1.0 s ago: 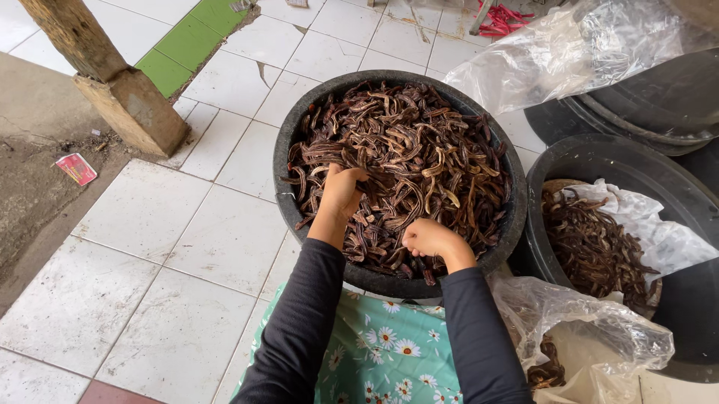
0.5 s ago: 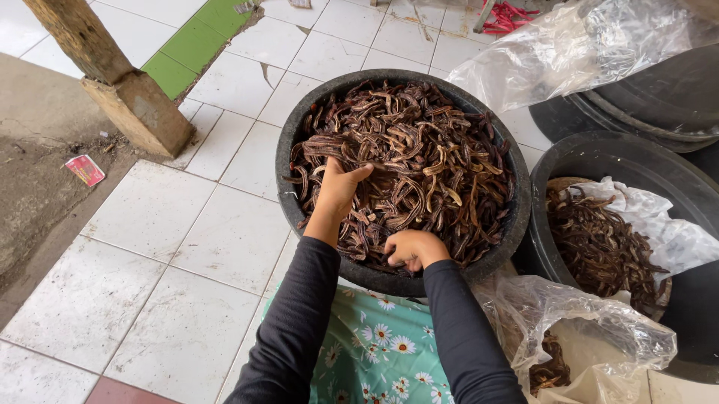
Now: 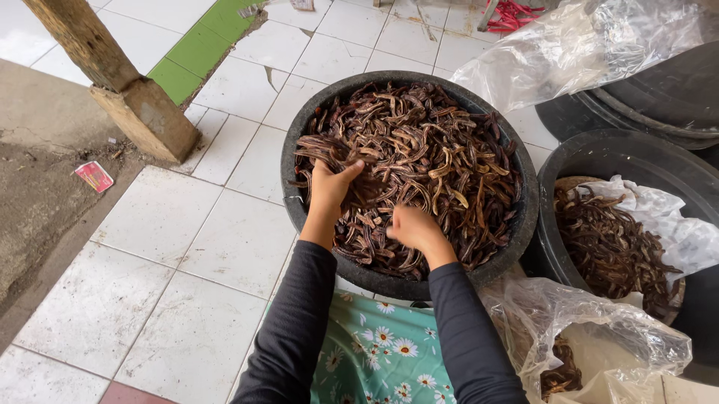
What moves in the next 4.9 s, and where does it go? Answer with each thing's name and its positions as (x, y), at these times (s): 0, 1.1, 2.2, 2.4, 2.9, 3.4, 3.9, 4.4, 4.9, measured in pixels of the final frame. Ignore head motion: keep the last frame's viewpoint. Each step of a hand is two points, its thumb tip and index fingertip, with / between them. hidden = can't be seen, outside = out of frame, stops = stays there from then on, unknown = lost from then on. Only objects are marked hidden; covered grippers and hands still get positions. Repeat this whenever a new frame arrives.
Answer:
bunch of dried brown strips: (325, 151) (357, 171) (354, 174) (363, 174) (353, 164) (333, 160) (351, 165) (354, 175) (340, 161)
left hand: (360, 163)/(346, 159) (369, 194)/(360, 183) (364, 193)/(356, 188) (375, 194)/(378, 189) (354, 161)/(370, 170) (329, 160)/(345, 161) (366, 157)/(376, 163) (374, 174)/(375, 172) (368, 168)/(342, 155)
right hand: (388, 234)/(399, 229) (363, 183)/(372, 172) (409, 160)/(422, 136) (381, 177)/(386, 156) (384, 173)/(387, 168) (375, 180)/(377, 176) (424, 157)/(427, 156) (393, 183)/(415, 147) (400, 183)/(403, 172)

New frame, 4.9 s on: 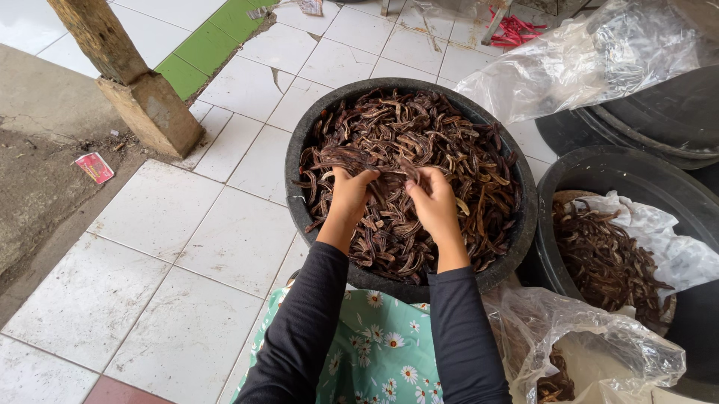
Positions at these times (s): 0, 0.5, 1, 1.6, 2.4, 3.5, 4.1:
bunch of dried brown strips: (347, 162) (364, 160) (328, 153) (350, 154) (355, 157) (357, 159) (330, 155)
curved dried brown strip: hidden hidden (435, 152) (397, 169) hidden hidden hidden
left hand: (375, 170)/(349, 156) (395, 177)/(379, 160) (363, 164)/(332, 143) (377, 177)/(361, 156) (373, 171)/(364, 156) (381, 178)/(367, 158) (361, 165)/(339, 149)
right hand: (407, 186)/(410, 175) (399, 186)/(405, 168) (430, 165)/(436, 157) (409, 174)/(409, 167) (413, 180)/(415, 165) (400, 181)/(397, 174) (436, 166)/(461, 141)

